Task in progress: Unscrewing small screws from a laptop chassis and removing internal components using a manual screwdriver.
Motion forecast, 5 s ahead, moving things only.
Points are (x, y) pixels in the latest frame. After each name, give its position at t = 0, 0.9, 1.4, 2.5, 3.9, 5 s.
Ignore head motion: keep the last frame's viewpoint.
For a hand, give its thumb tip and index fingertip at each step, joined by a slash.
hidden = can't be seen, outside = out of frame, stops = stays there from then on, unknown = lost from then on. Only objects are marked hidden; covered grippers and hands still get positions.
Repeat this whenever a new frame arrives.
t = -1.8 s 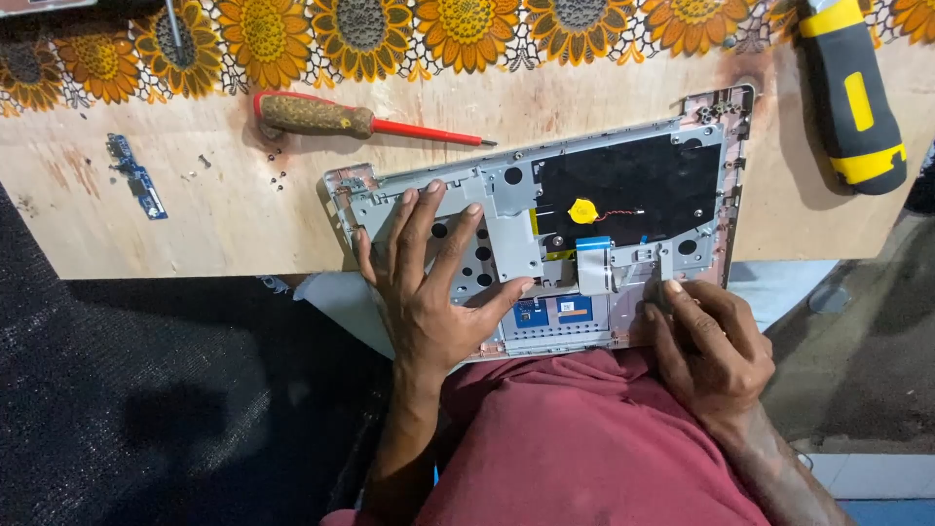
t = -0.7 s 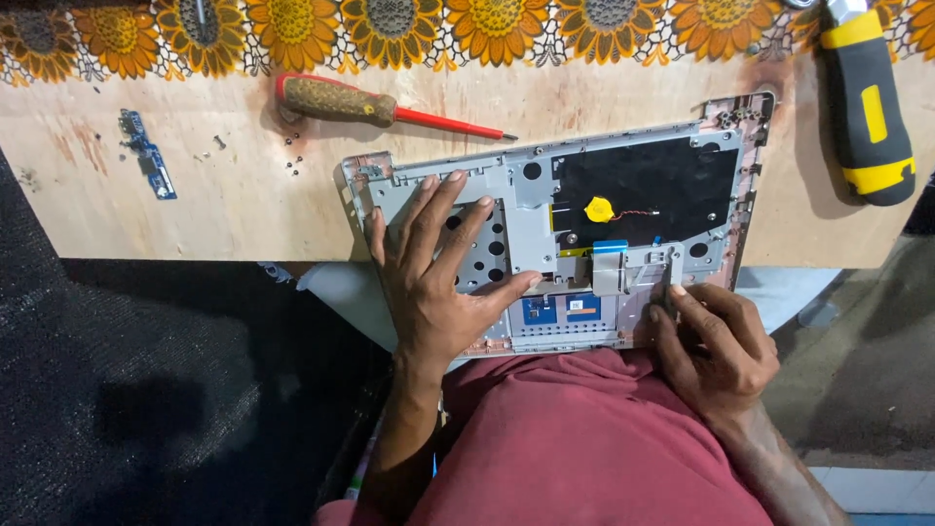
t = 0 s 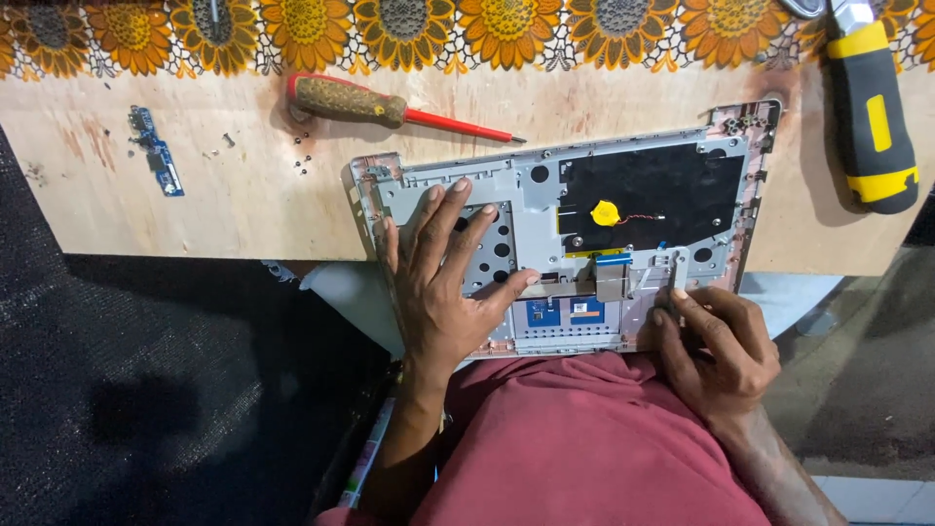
red screwdriver with worn brown grip: (392, 111) (392, 111) (392, 111) (533, 236) (831, 266) (881, 353)
left hand: (536, 274)/(496, 211) (530, 268)/(499, 211) (492, 267)/(465, 227) (491, 266)/(520, 268) outside (612, 292)/(619, 271)
right hand: (662, 320)/(679, 292) (682, 308)/(689, 281) (715, 289)/(725, 274) (637, 297)/(644, 288) (816, 303)/(862, 255) (808, 310)/outside

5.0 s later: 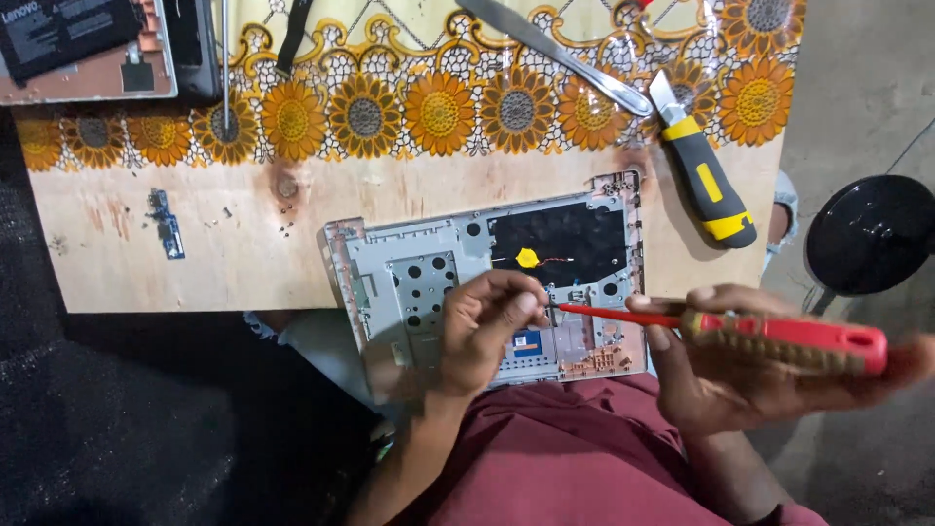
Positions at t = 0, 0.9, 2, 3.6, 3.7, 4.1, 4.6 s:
red screwdriver with worn brown grip: (716, 329) (699, 342) (711, 348) (672, 343) (659, 332) (650, 337) (649, 344)
tiny dark screw: (549, 305) (539, 316) (538, 307) (579, 285) (570, 281) stops
left hand: (531, 305)/(534, 289) (537, 330)/(536, 313) (534, 326)/(538, 289) unknown
right hand: (674, 310)/(895, 355) (654, 332)/(714, 304) (679, 331)/(778, 330) (647, 359)/(696, 338) (676, 384)/(719, 363) (664, 391)/(714, 383) (661, 390)/(716, 398)

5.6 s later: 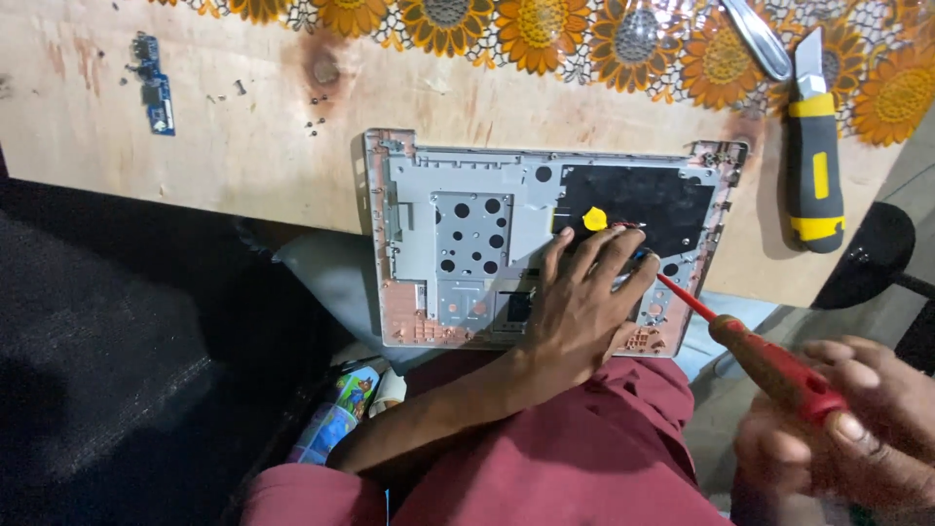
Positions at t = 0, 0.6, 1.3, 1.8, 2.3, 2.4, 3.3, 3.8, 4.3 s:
red screwdriver with worn brown grip: (742, 340) (738, 347) (735, 330) (750, 332) (749, 331) (753, 324) (761, 332) (789, 347) (821, 361)
left hand: (640, 323)/(654, 257) (634, 317)/(652, 261) (627, 307)/(647, 259) (625, 298)/(643, 257) (623, 287)/(642, 256) (622, 295)/(643, 256) (626, 317)/(651, 256) (633, 320)/(656, 256) (656, 289)/(664, 268)
right hand: (771, 428)/(844, 413) (785, 417)/(837, 419) (797, 402)/(832, 371) (676, 296)/(719, 294) (671, 291)/(690, 287) (672, 291)/(696, 282) (687, 321)/(703, 286) (709, 314)/(743, 294) (728, 329)/(772, 309)

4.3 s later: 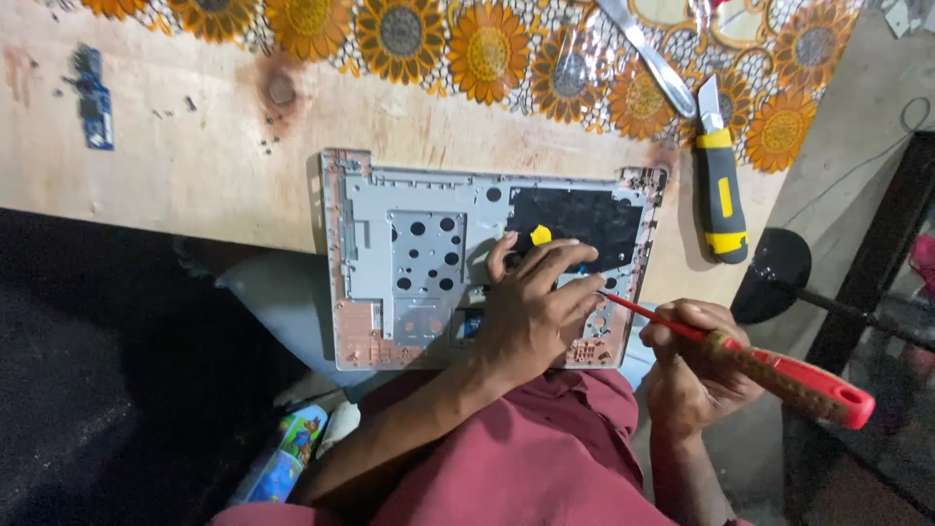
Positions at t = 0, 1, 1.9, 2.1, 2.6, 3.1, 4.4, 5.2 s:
red screwdriver with worn brown grip: (733, 352) (706, 283) (581, 130) (579, 125) (584, 124) (588, 125) (551, 107) (520, 141)
small blue circuit board: (95, 99) (95, 99) (79, 122) (79, 124) (298, 221) (323, 246) (329, 244) (334, 249)
left hand: (598, 299)/(603, 281) outside (100, 179)/(72, 162) (100, 181)/(73, 173) (288, 270)/(276, 252) (331, 290)/(312, 278) (338, 288)/(315, 271) (327, 283)/(319, 291)
right hand: (659, 332)/(692, 311) (644, 306)/(675, 276) (601, 171)/(603, 131) (602, 165)/(597, 134) (607, 165)/(602, 136) (605, 163)/(602, 134) (580, 143)/(566, 111) (330, 241)/(306, 223)

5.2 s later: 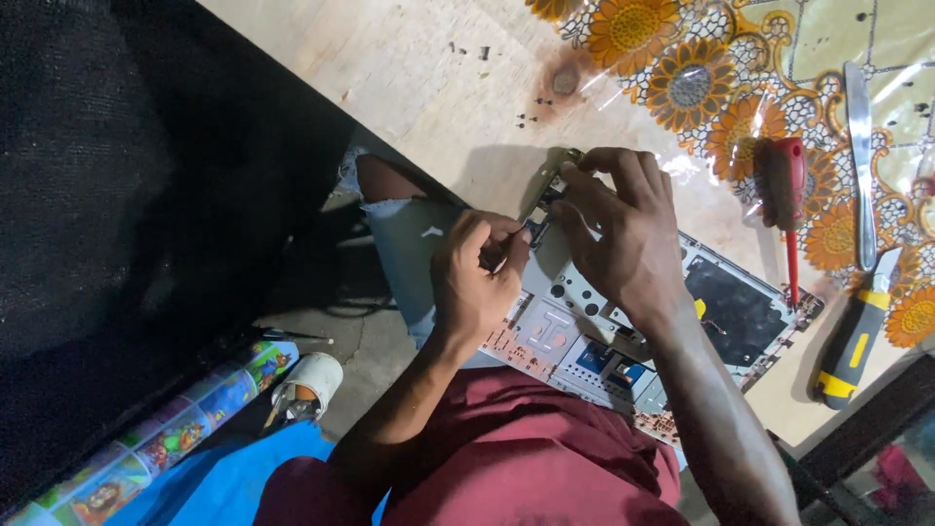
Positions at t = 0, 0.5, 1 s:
right hand: (561, 201)/(558, 176) (572, 197)/(567, 174) (589, 197)/(590, 188)

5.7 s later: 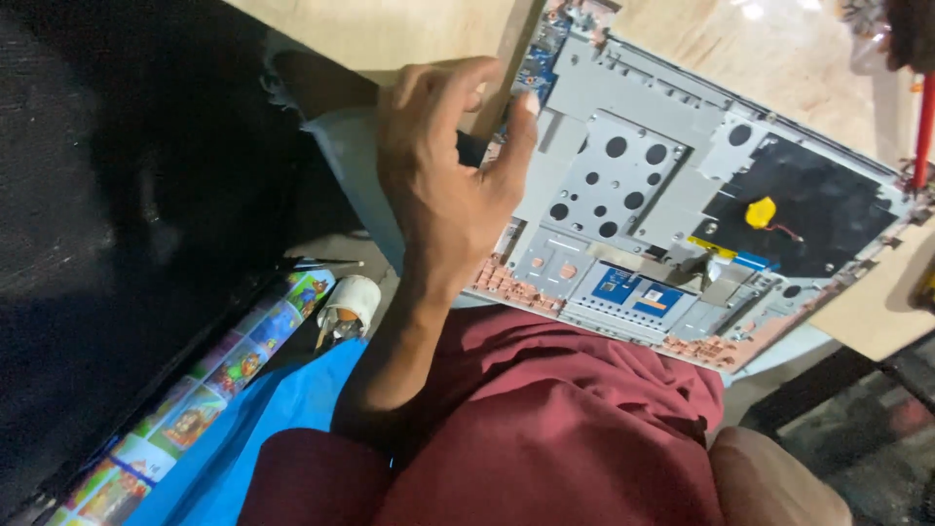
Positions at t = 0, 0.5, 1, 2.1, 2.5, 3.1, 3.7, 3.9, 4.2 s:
red screwdriver with worn brown grip: (926, 66) (926, 66) (926, 66) outside outside outside outside (916, 368) (841, 396)
small blue circuit board: (538, 66) (539, 59) (551, 54) stops
tiny dark screw: hidden hidden hidden hidden hidden hidden (555, 186) (557, 172) (557, 152)
left hand: (521, 104)/(497, 71) (520, 89)/(496, 72) (515, 91)/(500, 66) outside outside (515, 118)/(523, 118) (544, 181)/(547, 175) (539, 178)/(552, 164) (543, 158)/(553, 156)

